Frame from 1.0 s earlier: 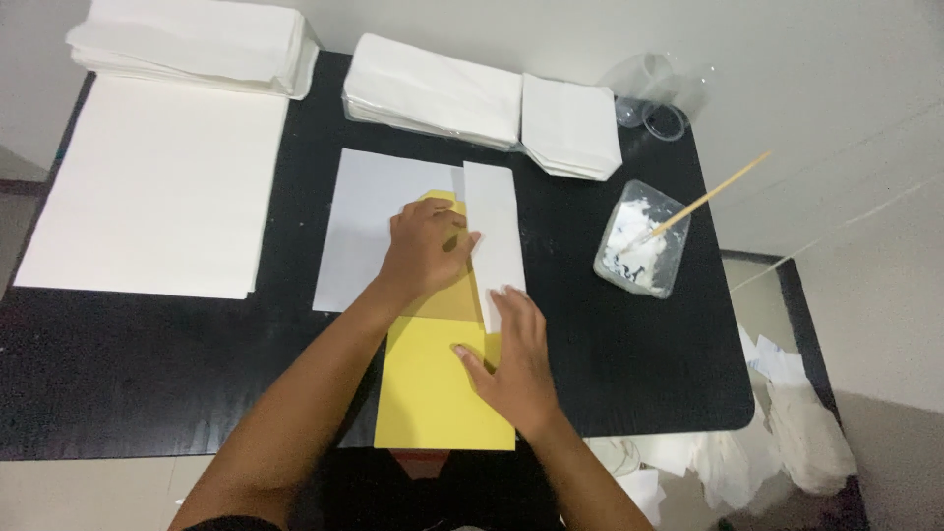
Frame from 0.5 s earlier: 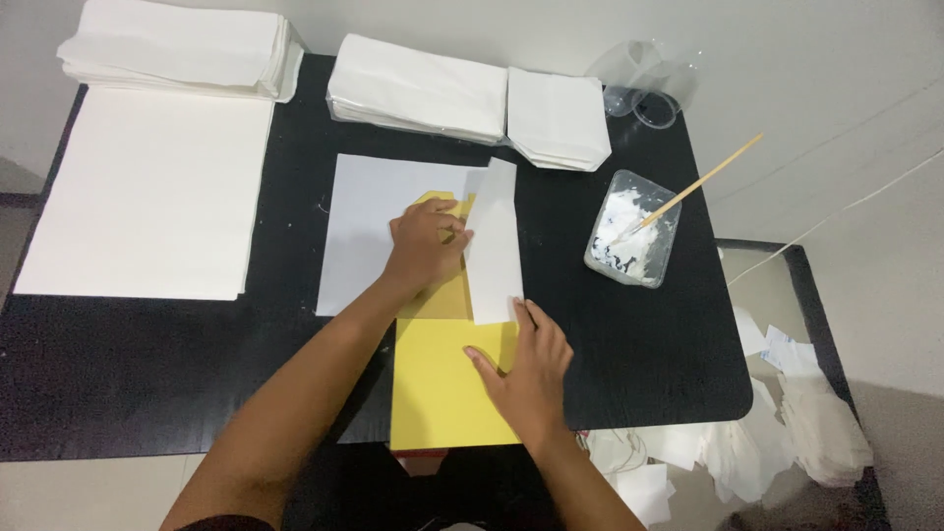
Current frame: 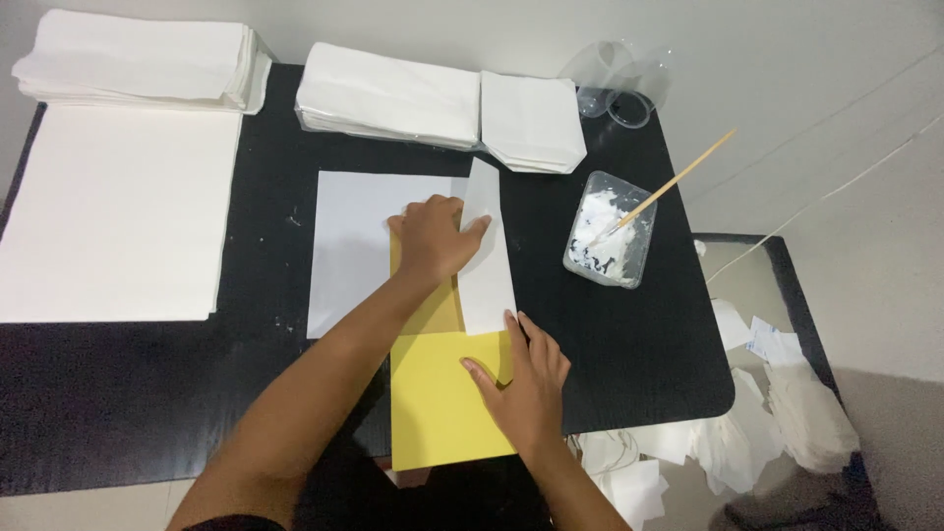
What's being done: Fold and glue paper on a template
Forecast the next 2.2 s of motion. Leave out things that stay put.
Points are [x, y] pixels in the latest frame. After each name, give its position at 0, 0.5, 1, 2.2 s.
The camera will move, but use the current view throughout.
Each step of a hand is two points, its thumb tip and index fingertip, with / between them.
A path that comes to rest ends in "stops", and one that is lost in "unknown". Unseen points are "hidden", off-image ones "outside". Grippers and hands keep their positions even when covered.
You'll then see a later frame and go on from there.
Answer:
left hand: [487, 217]/[468, 226] [491, 188]/[466, 210] [463, 197]/[449, 189] [501, 260]/[503, 224]
right hand: [468, 365]/[506, 317] [468, 363]/[514, 312] [469, 366]/[503, 318] [468, 368]/[488, 326]

